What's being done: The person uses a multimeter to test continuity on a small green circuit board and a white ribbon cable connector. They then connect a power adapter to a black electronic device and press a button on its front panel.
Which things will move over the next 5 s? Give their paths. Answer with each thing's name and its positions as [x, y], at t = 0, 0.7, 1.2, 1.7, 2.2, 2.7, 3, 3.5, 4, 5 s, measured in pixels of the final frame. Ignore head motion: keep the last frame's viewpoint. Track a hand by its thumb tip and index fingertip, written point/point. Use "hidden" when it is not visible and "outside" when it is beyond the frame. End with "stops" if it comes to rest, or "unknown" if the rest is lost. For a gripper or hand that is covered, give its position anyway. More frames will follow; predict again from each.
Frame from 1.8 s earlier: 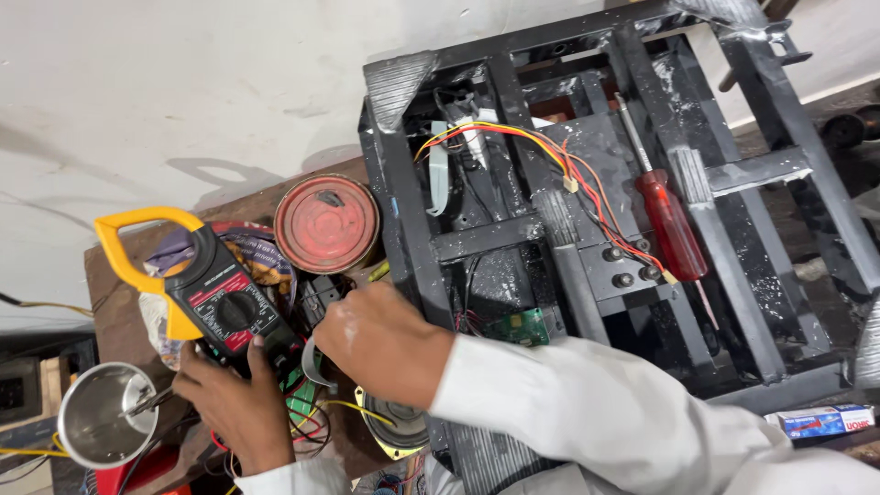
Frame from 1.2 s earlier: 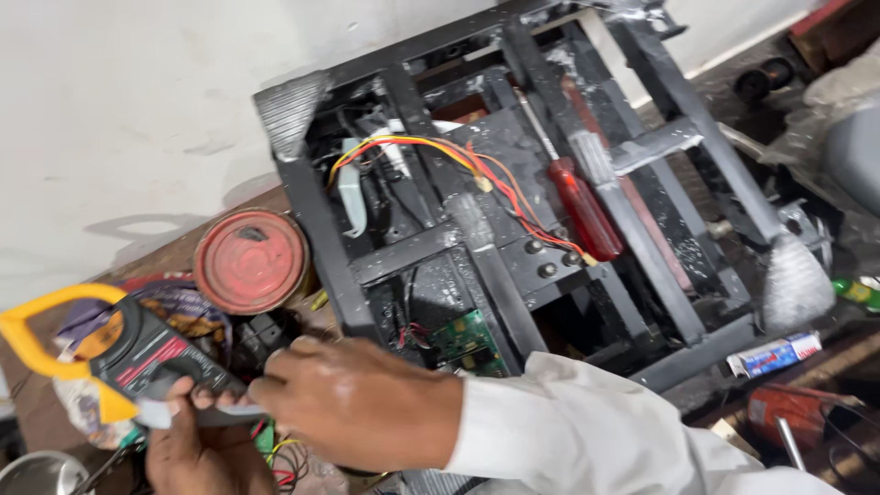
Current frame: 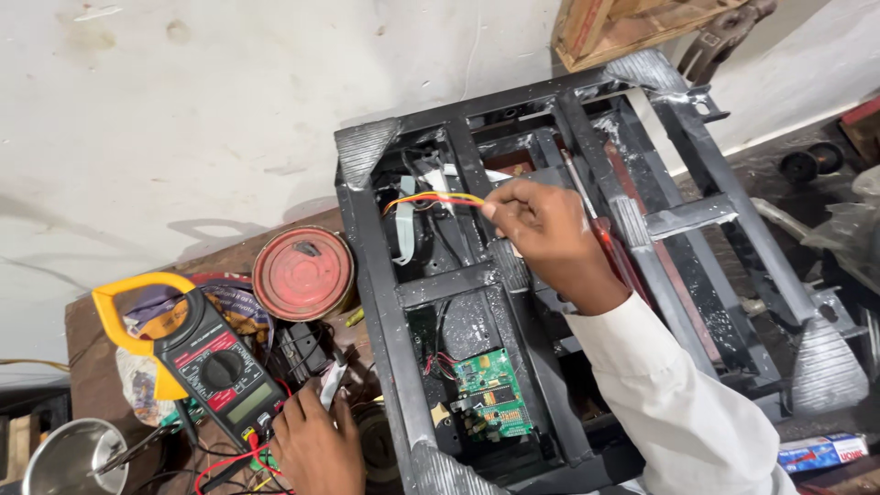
white ribbon cable: [331, 382] hidden hidden [310, 420] stops
yellow and red wire harness with connector: [451, 197] [451, 183] [447, 182] [468, 167] [479, 155] [494, 165] [513, 159] [500, 146] [501, 140] [450, 147]
left hand: [341, 394]/[312, 381] [333, 303]/[325, 283] [361, 250]/[363, 233] [351, 262]/[333, 241] [341, 261]/[349, 248] [342, 268]/[341, 245] [345, 280]/[337, 244] stops
right hand: [491, 210]/[490, 211] [511, 202]/[484, 177] [515, 213]/[497, 189] [520, 198]/[511, 185] [536, 200]/[528, 189] [563, 211]/[555, 198] [576, 202]/[581, 194] [565, 187]/[569, 183] [564, 185]/[562, 185] [510, 189]/[512, 177]

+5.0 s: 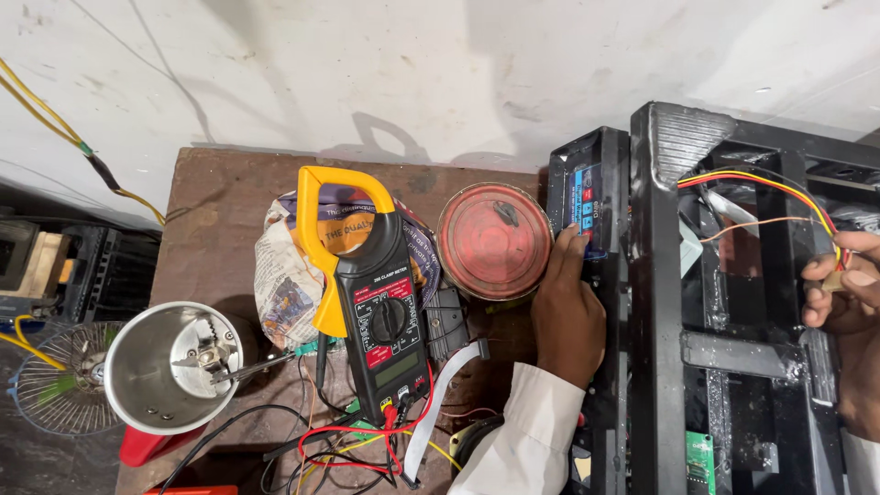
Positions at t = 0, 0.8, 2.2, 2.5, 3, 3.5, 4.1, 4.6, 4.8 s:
yellow and red wire harness with connector: [763, 179] [769, 182] [803, 233] stops
left hand: [573, 279]/[580, 233] [571, 282]/[576, 233] [844, 480]/[852, 441] outside outside outside outside/[854, 359] [861, 459]/[829, 419] outside
right hand: [851, 272]/[843, 254] [858, 280]/[850, 261] outside outside outside outside outside outside outside

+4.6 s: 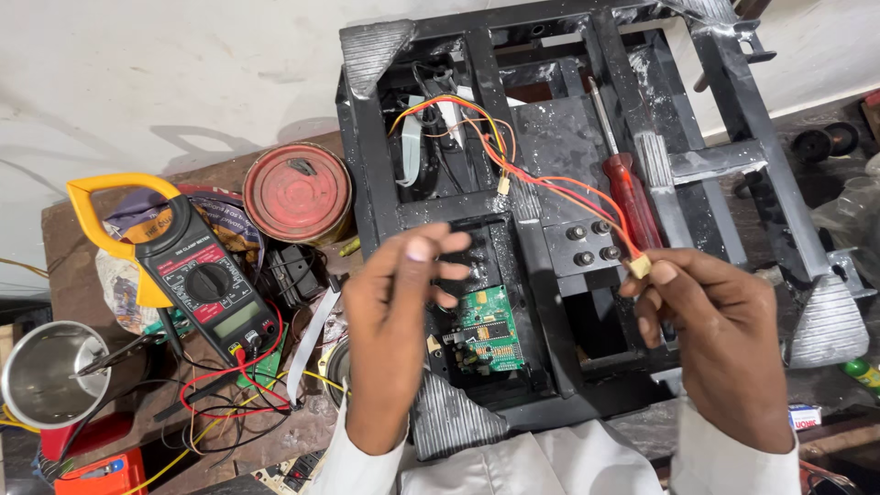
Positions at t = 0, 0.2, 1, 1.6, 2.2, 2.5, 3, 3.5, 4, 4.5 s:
red wire harness with cream connector: [571, 190] [524, 240] [742, 102] [549, 177] stops
left hand: [418, 242]/[446, 227] [492, 267]/[515, 244] [320, 282]/[349, 259] [479, 198]/[466, 181] [425, 280]/[421, 267] [370, 360]/[382, 344] [422, 423]/[426, 406] [186, 450]/[281, 180] [571, 363]/[488, 223] outside/[456, 220]
right hand: [662, 270]/[635, 261] [632, 307]/[607, 317] [790, 224]/[755, 240] [606, 256]/[611, 246] [662, 299]/[672, 279] [613, 330]/[617, 314] [664, 322]/[677, 276] [556, 342]/[599, 230] [535, 298]/[585, 191] outside/[822, 195]

